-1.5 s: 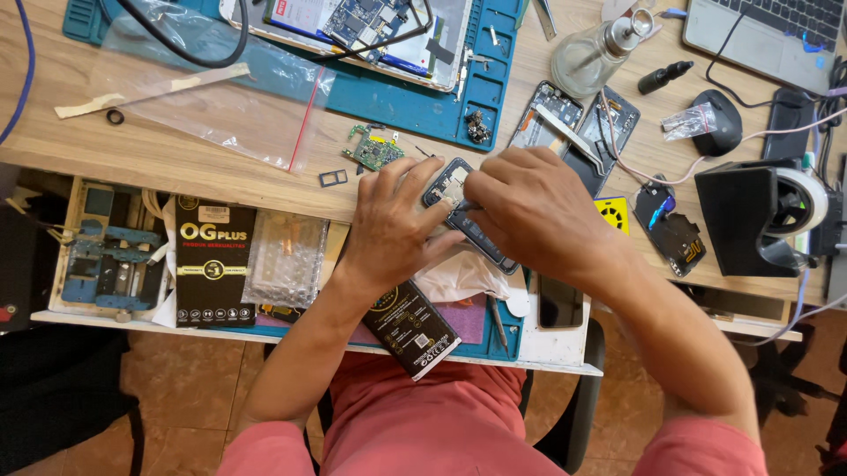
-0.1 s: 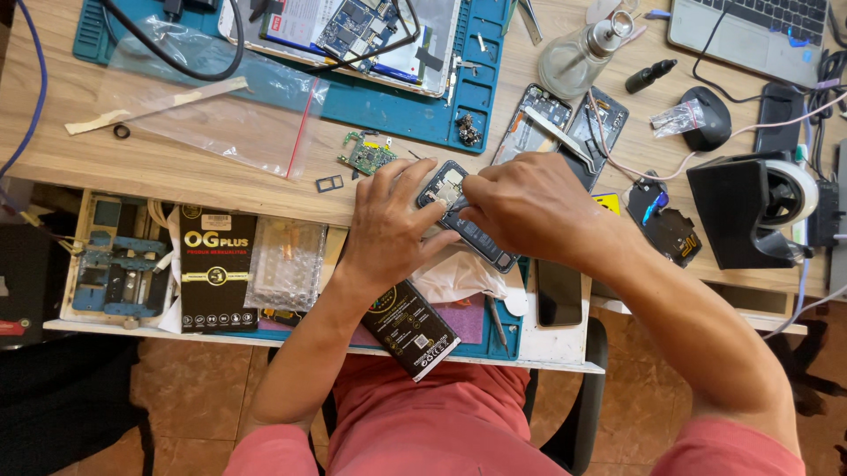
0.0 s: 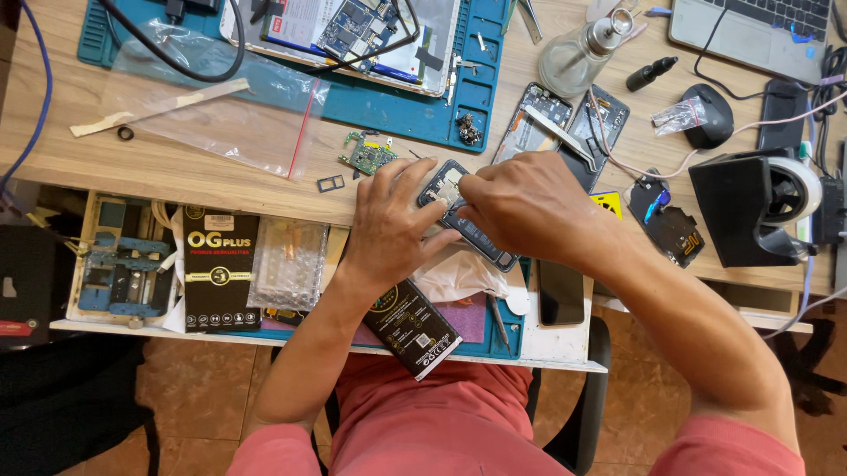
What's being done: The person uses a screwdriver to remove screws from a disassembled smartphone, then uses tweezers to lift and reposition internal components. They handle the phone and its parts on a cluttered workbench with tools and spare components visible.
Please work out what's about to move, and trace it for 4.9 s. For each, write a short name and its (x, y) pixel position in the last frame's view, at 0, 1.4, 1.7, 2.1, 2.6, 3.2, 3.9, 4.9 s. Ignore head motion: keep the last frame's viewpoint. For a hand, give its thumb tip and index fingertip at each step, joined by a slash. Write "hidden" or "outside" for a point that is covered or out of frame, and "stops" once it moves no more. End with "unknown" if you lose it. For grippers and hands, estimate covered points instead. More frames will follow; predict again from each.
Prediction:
opened smartphone with exposed battery: (467, 217) (476, 235) (494, 253) (528, 267) (513, 259) (505, 261) (500, 265) (496, 264)
silver screwdriver with red cap: hidden (520, 283) (585, 314) (614, 242) (594, 226) (585, 218) (578, 226) (572, 227)
left hand: (466, 232)/(440, 208) (465, 279)/(458, 244) (484, 256)/(485, 231) (518, 261)/(526, 228) (512, 253)/(521, 223) (503, 250)/(512, 228) (494, 258)/(502, 235) (493, 252)/(500, 232)
right hand: (468, 201)/(484, 205) (488, 279)/(513, 246) (530, 298)/(552, 253) (572, 232)/(553, 227) (551, 223)/(540, 226) (541, 213)/(522, 202) (533, 218)/(519, 207) (529, 222)/(515, 210)

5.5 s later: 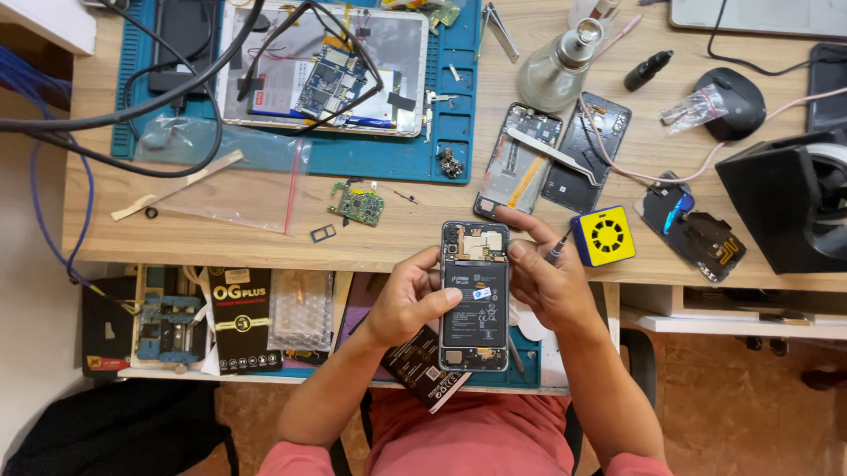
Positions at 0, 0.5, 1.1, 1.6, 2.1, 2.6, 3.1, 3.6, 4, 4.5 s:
opened smartphone with exposed battery: (474, 296) (472, 298) (448, 300) (343, 329) (339, 339) (337, 340) (396, 299) (504, 312) (513, 312) (502, 313)
silver screwdriver with red cap: (557, 247) (556, 247) (544, 252) (461, 221) (460, 220) (458, 220) (456, 219) (466, 223) stops
tiny thin side-button strip: (405, 197) (405, 197) (405, 197) (405, 197) (405, 197) (396, 197) (439, 222) (489, 252) (542, 283) (529, 282)
left hand: (462, 289)/(471, 267) (461, 293)/(463, 273) (442, 299)/(446, 270) (336, 321)/(346, 292) (335, 333)/(344, 304) (336, 335)/(343, 301) (386, 303)/(383, 269) (502, 302)/(523, 274) (517, 287)/(529, 285) (512, 280)/(526, 283)
right hand: (513, 248)/(496, 212) (510, 251)/(493, 217) (503, 258)/(500, 217) (462, 230)/(465, 225) (423, 208)/(425, 209) (411, 192)/(417, 205) (460, 226)/(463, 228) (568, 299)/(571, 306) (564, 294)/(567, 300) (547, 289)/(548, 297)

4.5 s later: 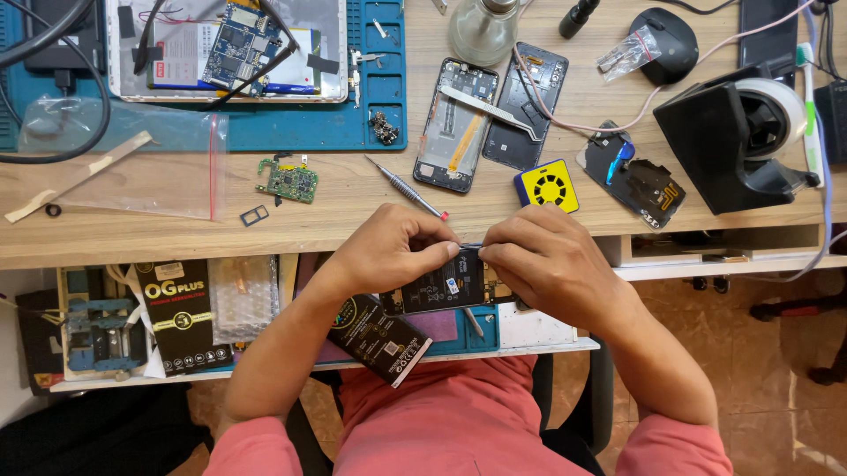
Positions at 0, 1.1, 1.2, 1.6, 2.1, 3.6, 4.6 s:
opened smartphone with exposed battery: (445, 280) (436, 281) (435, 281) (431, 283) stops
left hand: (454, 245)/(468, 247) (445, 249)/(451, 253) (446, 249)/(450, 255) (439, 251)/(441, 262) (435, 256)/(439, 264) (444, 256)/(427, 268) (434, 259)/(419, 272)
right hand: (487, 251)/(488, 258) (476, 256)/(476, 261) (474, 258)/(475, 262) (489, 250)/(483, 243) (476, 257)/(471, 246) (472, 258)/(473, 256) (468, 258)/(467, 254)

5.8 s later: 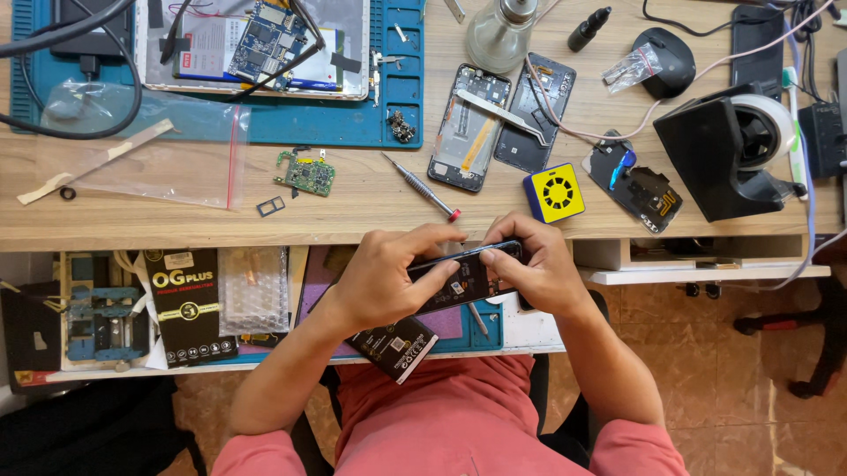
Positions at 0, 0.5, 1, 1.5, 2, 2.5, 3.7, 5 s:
left hand: (450, 263)/(467, 237) (452, 260)/(471, 247) (450, 265)/(467, 254) (448, 263)/(462, 243) (447, 256)/(459, 257) (452, 255)/(467, 260) (446, 252)/(465, 259) (442, 247)/(456, 253)
right hand: (486, 258)/(488, 256) (484, 250)/(487, 246) (483, 253)/(486, 249) (484, 256)/(487, 252) (477, 247)/(477, 243) (476, 257)/(477, 247) (471, 248)/(476, 242) (476, 259)/(466, 258)

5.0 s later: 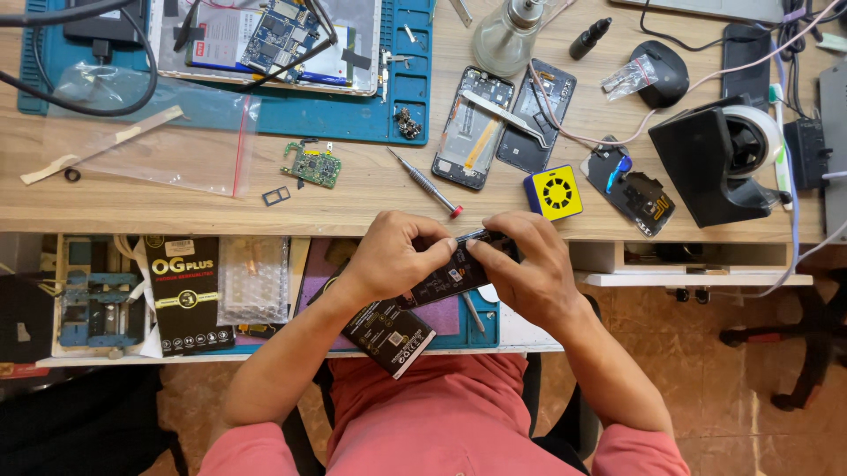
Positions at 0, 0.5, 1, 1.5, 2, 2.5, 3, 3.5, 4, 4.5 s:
left hand: (447, 240)/(460, 247) (448, 242)/(462, 248) (446, 243)/(461, 247) (448, 243)/(463, 249) (444, 240)/(461, 237) (451, 244)/(471, 226) (451, 246)/(464, 233) (450, 244)/(461, 235) (452, 248)/(465, 241) (454, 249)/(462, 251)
right hand: (481, 250)/(471, 250) (480, 249)/(468, 246) (478, 246)/(463, 250) (475, 253)/(460, 250) (474, 258)/(468, 248) (467, 284)/(476, 240) (467, 282)/(474, 243) (468, 281)/(474, 244) (470, 285)/(477, 253) (473, 290)/(484, 236)

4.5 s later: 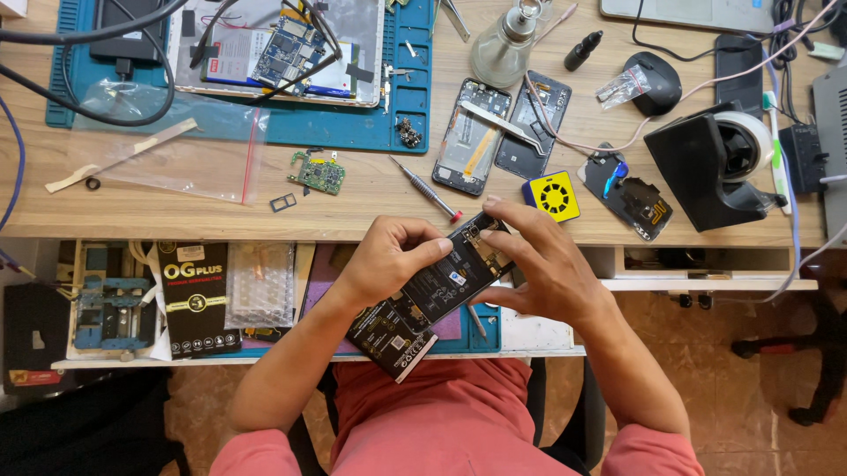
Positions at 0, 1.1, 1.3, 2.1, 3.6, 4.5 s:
opened smartphone with exposed battery: (453, 270) (384, 251) (386, 251) (391, 253) stops
small green circuit board: (319, 173) (319, 173) (319, 173) (328, 159) (296, 191) (296, 191)
small black bracket with flex cable: hidden hidden hidden (306, 176) (323, 165) (319, 169)
left hand: (452, 250)/(459, 253) (357, 251)/(366, 251) (359, 250)/(368, 251) (366, 249)/(374, 250) stops
right hand: (471, 290)/(480, 236) (417, 316)/(425, 276) (437, 237)/(435, 227) (336, 171)/(333, 149) (343, 162)/(341, 157) (332, 151)/(321, 124)

